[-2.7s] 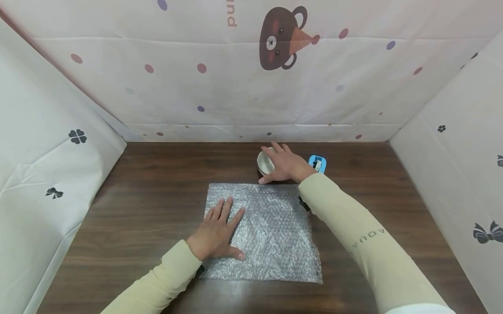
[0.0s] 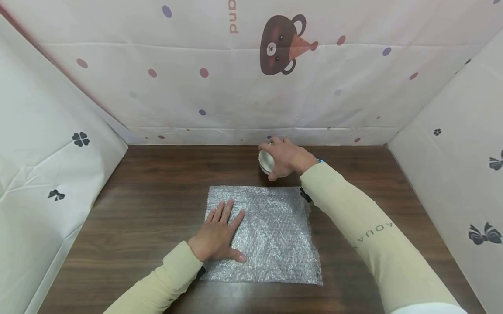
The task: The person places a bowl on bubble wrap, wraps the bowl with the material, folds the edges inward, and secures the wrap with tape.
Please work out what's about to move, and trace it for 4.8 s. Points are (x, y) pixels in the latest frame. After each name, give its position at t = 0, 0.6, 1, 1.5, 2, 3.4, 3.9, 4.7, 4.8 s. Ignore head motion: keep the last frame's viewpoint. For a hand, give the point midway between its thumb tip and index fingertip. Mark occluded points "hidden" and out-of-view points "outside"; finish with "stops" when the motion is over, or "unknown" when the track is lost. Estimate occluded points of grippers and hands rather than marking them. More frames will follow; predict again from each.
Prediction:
white ceramic bowl: (273, 161) (273, 160) (274, 159) (275, 159) (277, 159) (273, 171) (271, 177) (267, 194) (266, 197)
right hand: (265, 163) (266, 162) (266, 160) (267, 161) (268, 163) (265, 175) (262, 183) (259, 203) (258, 206)

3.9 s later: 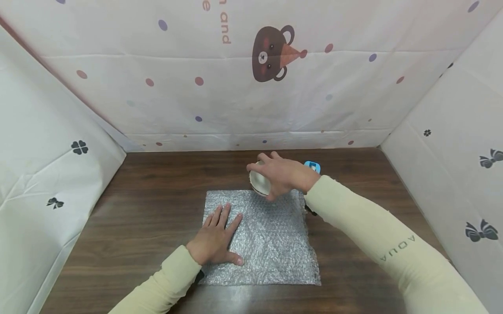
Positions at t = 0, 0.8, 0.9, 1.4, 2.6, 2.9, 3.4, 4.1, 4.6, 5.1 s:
white ceramic bowl: (266, 180) (262, 196) (262, 199) (258, 211) (256, 221) (257, 226) (257, 227) (258, 227) stops
right hand: (258, 185) (255, 205) (254, 208) (250, 223) (249, 233) (250, 238) (249, 241) (248, 240) (254, 241) (272, 241)

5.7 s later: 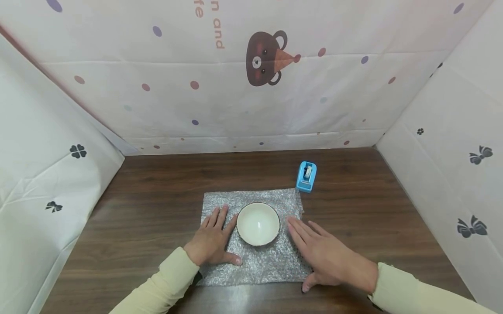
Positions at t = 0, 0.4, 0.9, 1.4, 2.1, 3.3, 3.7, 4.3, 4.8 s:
bubble wrap sheet: (258, 246) (258, 246) (258, 247) (254, 246) (250, 244) (250, 241) stops
right hand: (295, 260) (300, 264) (303, 255) (291, 233) (276, 226) (281, 219) (290, 219) (291, 191) (292, 191)

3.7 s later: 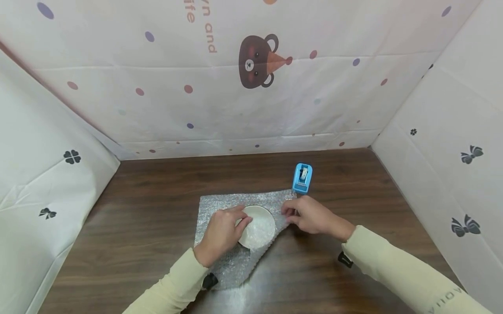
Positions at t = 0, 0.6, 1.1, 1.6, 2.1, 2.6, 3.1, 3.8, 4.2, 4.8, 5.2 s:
bubble wrap sheet: (245, 242) (245, 241) (245, 241) (245, 241) (241, 243) (240, 243) (242, 241) (239, 242) (233, 240) stops
left hand: (251, 222) (250, 224) (250, 224) (250, 224) (250, 220) (254, 222) (251, 220) (251, 221) (224, 196) (211, 201) (219, 192)
right hand: (285, 221) (286, 193) (288, 192) (275, 198) (257, 223) (254, 230) (268, 204) (263, 241) stops

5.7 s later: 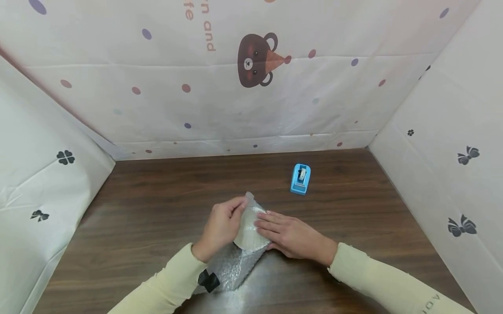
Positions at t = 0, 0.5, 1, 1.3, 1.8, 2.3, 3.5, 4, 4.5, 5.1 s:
bubble wrap sheet: (240, 244) (246, 246) (249, 246) (250, 247) (245, 249) (239, 244) (243, 241) (247, 236) (248, 233) (249, 232)
left hand: (248, 204) (263, 222) (263, 225) (260, 226) (261, 234) (227, 240) (219, 250) (239, 229) (247, 214) (243, 210)

